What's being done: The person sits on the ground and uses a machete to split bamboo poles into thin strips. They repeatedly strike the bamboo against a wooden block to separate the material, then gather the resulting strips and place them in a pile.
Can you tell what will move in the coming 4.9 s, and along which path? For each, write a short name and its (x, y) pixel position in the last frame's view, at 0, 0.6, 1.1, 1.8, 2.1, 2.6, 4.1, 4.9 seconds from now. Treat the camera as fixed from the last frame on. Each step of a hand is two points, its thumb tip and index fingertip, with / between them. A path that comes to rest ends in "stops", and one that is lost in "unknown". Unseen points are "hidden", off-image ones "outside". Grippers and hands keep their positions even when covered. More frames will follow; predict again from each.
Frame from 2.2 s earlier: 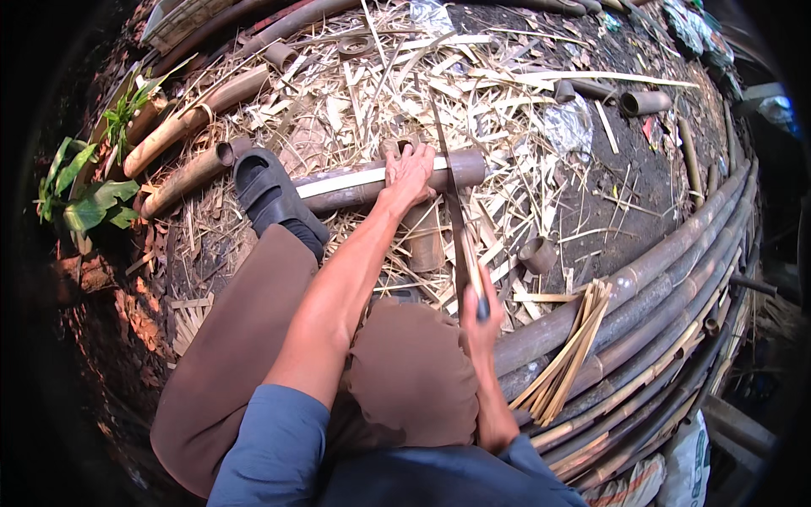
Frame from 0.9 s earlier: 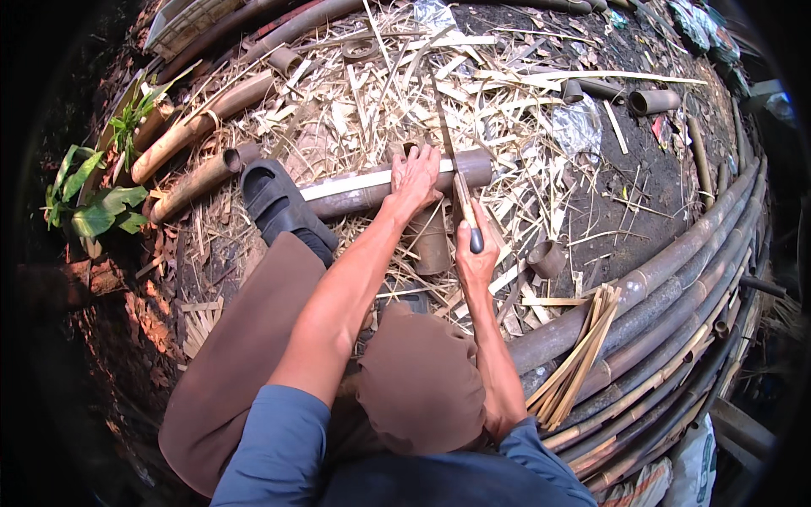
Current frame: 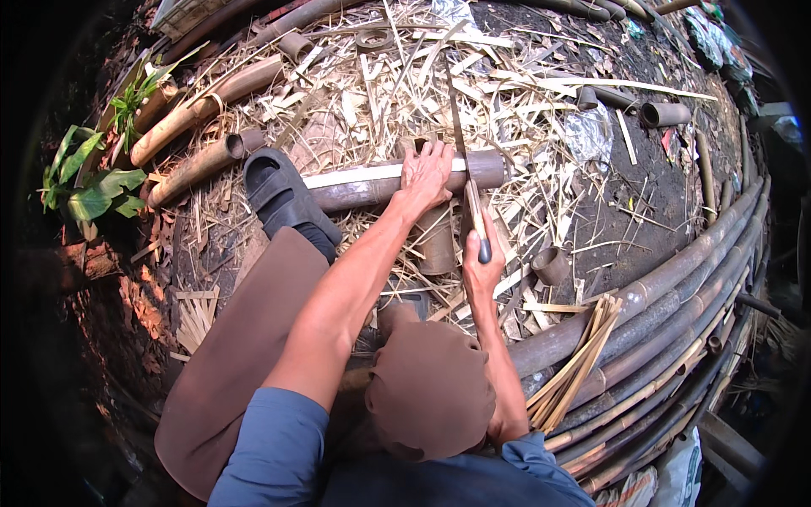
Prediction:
hand saw: (464, 158) (472, 275) (471, 261) (469, 265) (456, 179) (538, 260) (488, 227) (488, 227)
dark mottled bamboo tube: (378, 188) (368, 188) (367, 186) (365, 186) (367, 183) (367, 185) (320, 222) (310, 220)
machete with black handle: hidden hidden hidden hidden hidden hidden (307, 277) (326, 275)
thin pale bamboo strip: (379, 172) (370, 168) (371, 167) (369, 167) (369, 162) hidden (311, 469) hidden
left hand: (441, 196)/(440, 155) (435, 195)/(433, 153) (438, 196)/(439, 154) (441, 191)/(439, 148) (440, 194)/(439, 149) (437, 160)/(453, 145) (273, 361)/(248, 344) (313, 252)/(295, 205)
right hand: (474, 251)/(485, 230) (483, 340)/(493, 316) (482, 318)/(493, 295) (484, 326)/(495, 302) (472, 257)/(479, 241) (512, 281)/(529, 260) (431, 113)/(432, 89) (346, 299)/(354, 274)

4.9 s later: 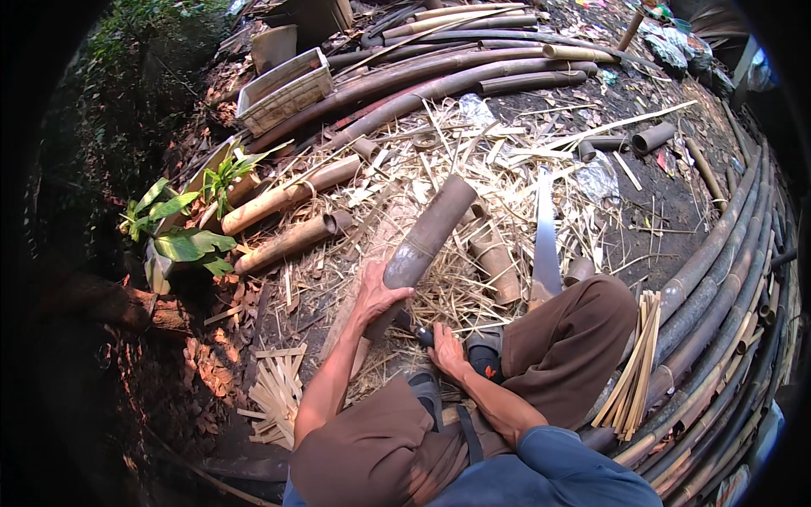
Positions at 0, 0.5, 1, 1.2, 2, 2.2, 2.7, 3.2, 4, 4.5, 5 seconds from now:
dark mottled bamboo tube: (418, 251) (279, 282) (301, 303) (313, 328) (281, 327) (293, 324) (310, 311) (298, 313) (306, 316) (325, 310) (319, 307)
machete with black handle: (412, 328) (416, 293) (420, 304) (413, 312) (382, 313) (363, 311) (334, 300) (296, 306) (300, 306) (260, 311) (241, 354)
left hand: (409, 294)/(392, 260) (301, 272)/(286, 255) (269, 286)/(295, 272) (295, 301)/(331, 292) (249, 334)/(220, 330) (256, 327)/(228, 319) (263, 323)/(234, 313) (251, 325)/(226, 315) (278, 341)/(239, 317) (292, 348)/(248, 319) (283, 337)/(244, 313)
right hand: (429, 350)/(436, 328) (438, 326)/(443, 316) (440, 345)/(443, 327) (432, 345)/(435, 332) (407, 352)/(412, 328) (395, 350)/(395, 329) (368, 348)/(365, 327) (355, 353)/(352, 330) (354, 353)/(349, 329) (349, 361)/(344, 334) (355, 352)/(353, 328)

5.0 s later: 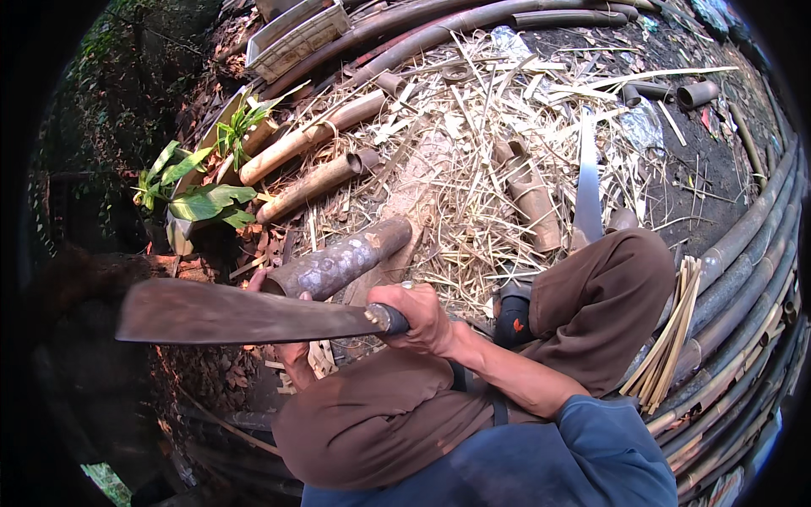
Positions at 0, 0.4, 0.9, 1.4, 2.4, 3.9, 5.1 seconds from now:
dark mottled bamboo tube: (340, 262) (340, 262) (341, 260) (334, 262) (349, 276) (328, 272) (349, 275)
machete with black handle: (260, 316) (244, 308) (384, 239) (324, 250) (437, 212) (388, 250) (350, 272)
left hand: (304, 292)/(262, 271) (299, 298)/(257, 277) (303, 292)/(260, 270) (304, 287)/(260, 264) (355, 314)/(373, 301) (276, 300)/(253, 299) (334, 308)/(287, 283)
right hand: (383, 305)/(381, 280) (379, 309)/(373, 284) (404, 289)/(405, 270) (386, 299)/(388, 279) (452, 267)/(458, 262) (391, 292)/(400, 294) (401, 310)/(408, 302)

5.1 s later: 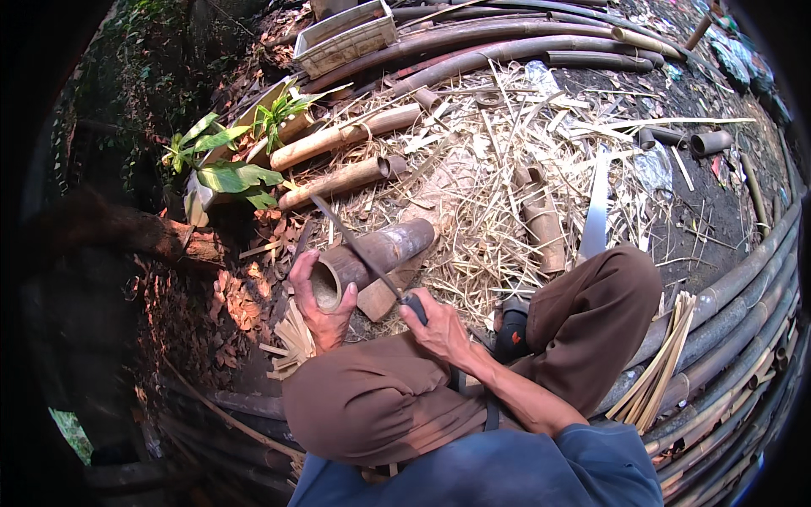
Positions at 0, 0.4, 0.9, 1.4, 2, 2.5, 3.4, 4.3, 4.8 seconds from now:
machete with black handle: (370, 260) (413, 264) (371, 266) (426, 246) (422, 243) (442, 239) (382, 256) (419, 239) (406, 265)
left hand: (352, 287)/(312, 255) (356, 297)/(317, 261) (355, 290)/(322, 262) (357, 298)/(319, 257) (354, 281)/(328, 249) (377, 290)/(376, 255) (369, 295)/(316, 241) (377, 299)/(328, 253) (373, 323)/(346, 267)
right hand: (412, 302)/(419, 298) (425, 291)/(432, 293) (415, 301)/(423, 301) (423, 287)/(431, 288) (422, 284)/(429, 289) (444, 280)/(451, 285) (414, 302)/(423, 298) (434, 280)/(441, 286) (436, 290)/(445, 299)

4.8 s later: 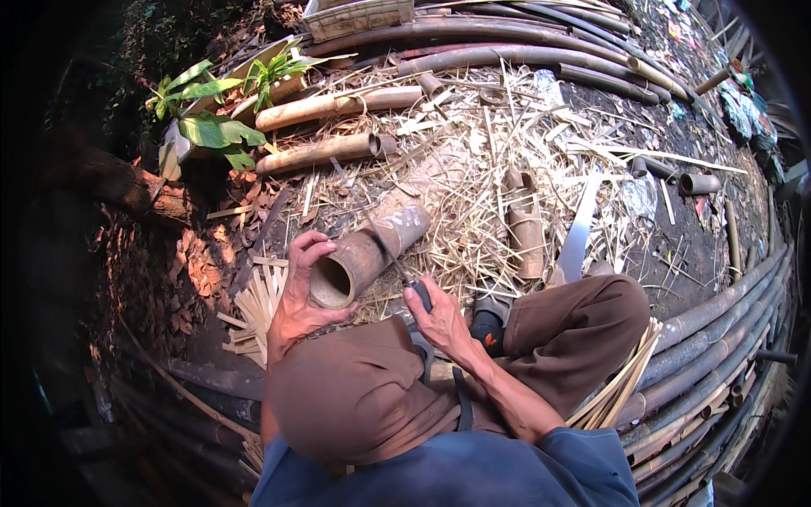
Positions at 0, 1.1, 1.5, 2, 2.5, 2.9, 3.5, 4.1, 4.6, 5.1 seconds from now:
hand saw: (577, 238) (577, 238) (577, 238) (577, 238) (577, 238) (577, 238) (577, 238) (577, 238) (576, 261) (581, 229)
dark mottled bamboo tube: (370, 253) (344, 199) (335, 199) (372, 190) (377, 172) (387, 144) (397, 193) (398, 173) (366, 183) (355, 195)
machete with black handle: (390, 253) (442, 250) (441, 249) (384, 161) (375, 151) (384, 113) (412, 179) (335, 145) (290, 141) (297, 190)
left hand: (352, 311)/(334, 249) (328, 190)/(295, 175) (320, 178)/(295, 166) (396, 202)/(366, 163) (409, 198)/(367, 153) (420, 185)/(370, 125) outside (297, 190)/(328, 190) (276, 215)/(275, 213) (297, 267)/(296, 272)
right hand: (419, 284)/(425, 295) (449, 279)/(448, 294) (446, 279)/(450, 283) (423, 247)/(424, 219) (408, 235)/(411, 205) (422, 225)/(429, 196) (440, 246)/(447, 239) (334, 212)/(342, 192) (586, 323)/(583, 322) (541, 230)/(540, 229)

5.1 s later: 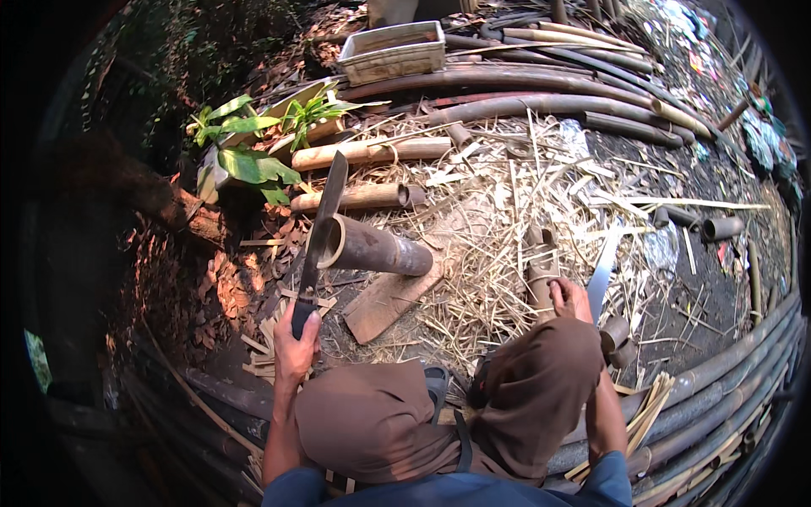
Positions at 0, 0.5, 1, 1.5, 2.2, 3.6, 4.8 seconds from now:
dark mottled bamboo tube: (373, 248) (362, 292) (357, 284) (371, 226) (407, 215) (389, 225) (401, 262)
machete with black handle: (319, 241) (312, 310) (304, 297) (348, 206) (373, 181) (362, 201) (367, 265)
tan bamboo pole section: (355, 198) (343, 201) (354, 206) (511, 76) (465, 169) (447, 165) (462, 242)
left hand: (316, 311)/(315, 315) (319, 370)/(313, 363) (313, 360)/(310, 355) (337, 270)/(333, 276) (372, 214)/(357, 221) (344, 246)/(327, 242) (351, 312)/(335, 302)
right hand: (554, 284)/(553, 283) (398, 214)/(394, 198) (398, 208)/(400, 200) (525, 207)/(561, 140) (544, 253)/(548, 164) (506, 235)/(511, 157) (508, 298)/(523, 220)

